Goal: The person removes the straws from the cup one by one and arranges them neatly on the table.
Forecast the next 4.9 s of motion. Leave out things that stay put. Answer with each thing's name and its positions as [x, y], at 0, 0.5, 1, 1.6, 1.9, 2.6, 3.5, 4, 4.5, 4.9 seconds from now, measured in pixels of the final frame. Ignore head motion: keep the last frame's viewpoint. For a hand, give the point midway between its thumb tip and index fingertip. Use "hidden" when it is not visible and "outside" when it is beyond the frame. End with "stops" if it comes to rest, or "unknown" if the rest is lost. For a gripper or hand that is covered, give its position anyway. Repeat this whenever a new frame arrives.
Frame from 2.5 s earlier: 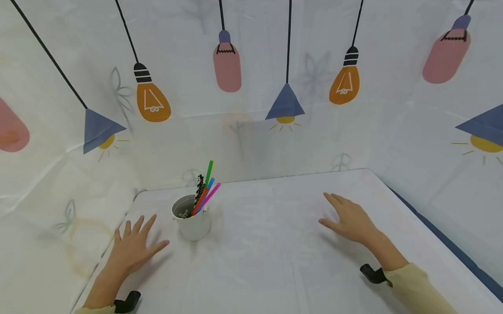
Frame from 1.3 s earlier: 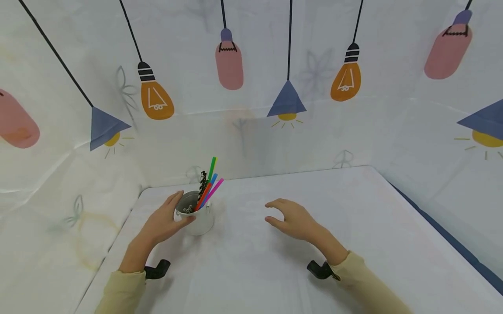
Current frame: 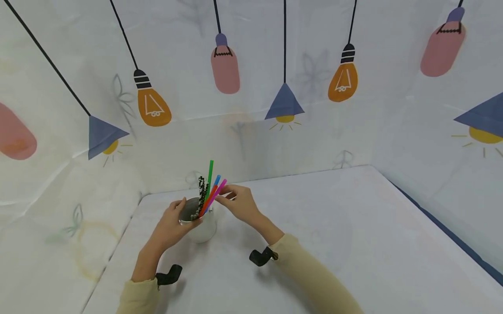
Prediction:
pink straw: [212, 198] [211, 199] [217, 184] [244, 163] [244, 180] [241, 205] [237, 215] stops
right hand: [214, 197] [212, 197] [221, 172] [248, 139] [244, 153] [240, 183] [237, 198] stops

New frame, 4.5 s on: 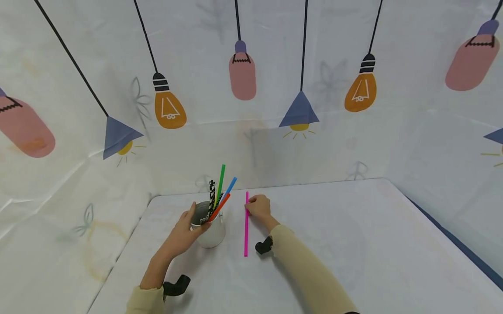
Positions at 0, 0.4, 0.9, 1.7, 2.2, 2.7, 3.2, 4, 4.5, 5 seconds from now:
blue straw: [226, 195] [226, 195] [226, 195] [224, 198] [227, 194] [256, 173] [258, 184] [261, 209] [262, 217] [261, 222]
right hand: [247, 206] [248, 205] [237, 198] [218, 204] [228, 194] [259, 160] [258, 170] [259, 191] [260, 201] [259, 208]

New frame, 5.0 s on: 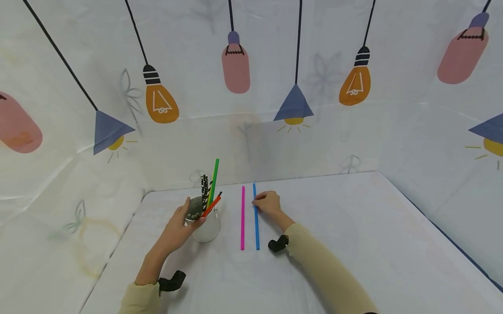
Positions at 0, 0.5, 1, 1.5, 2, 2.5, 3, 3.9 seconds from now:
right hand: [254, 203] [253, 203] [253, 202] [253, 202] [253, 201] [244, 196] [222, 202] [206, 215]

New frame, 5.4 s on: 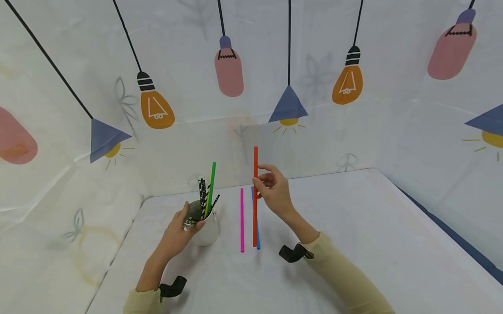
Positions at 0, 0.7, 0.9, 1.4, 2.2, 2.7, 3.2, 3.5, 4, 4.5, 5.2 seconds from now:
orange straw: [255, 197] [267, 207] [268, 211] [268, 213] stops
right hand: [255, 175] [265, 188] [266, 190] [264, 196] [263, 202] [264, 203] [265, 204] [264, 203] [263, 200] [234, 190] [206, 183]

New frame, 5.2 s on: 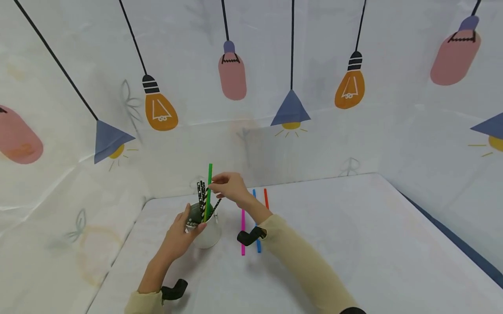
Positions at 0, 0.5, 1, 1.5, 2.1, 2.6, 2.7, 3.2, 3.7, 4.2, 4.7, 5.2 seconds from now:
green straw: [209, 192] [208, 192] [207, 192] [214, 178] [231, 163] [260, 162] [264, 167] [279, 190] [280, 205] [280, 213] [281, 217] [280, 218]
right hand: [208, 184] [207, 184] [205, 184] [211, 163] [237, 142] [263, 145] [266, 149] [276, 171] [278, 187] [277, 196] [277, 201] [277, 203]

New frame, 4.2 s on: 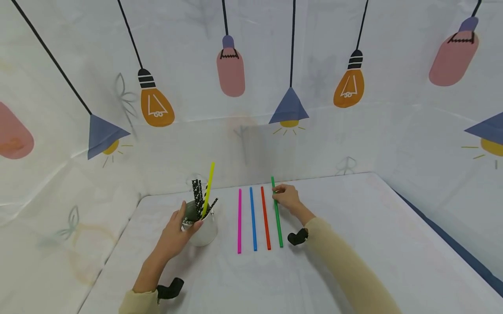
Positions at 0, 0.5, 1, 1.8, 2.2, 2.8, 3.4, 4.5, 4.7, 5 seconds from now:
green straw: [277, 212] [278, 216] [277, 217] [277, 217] [277, 217] [278, 217] [275, 201] stops
right hand: [274, 195] [274, 200] [274, 201] [274, 202] [274, 202] [275, 201] [236, 185] [204, 187] [204, 186] [212, 177]

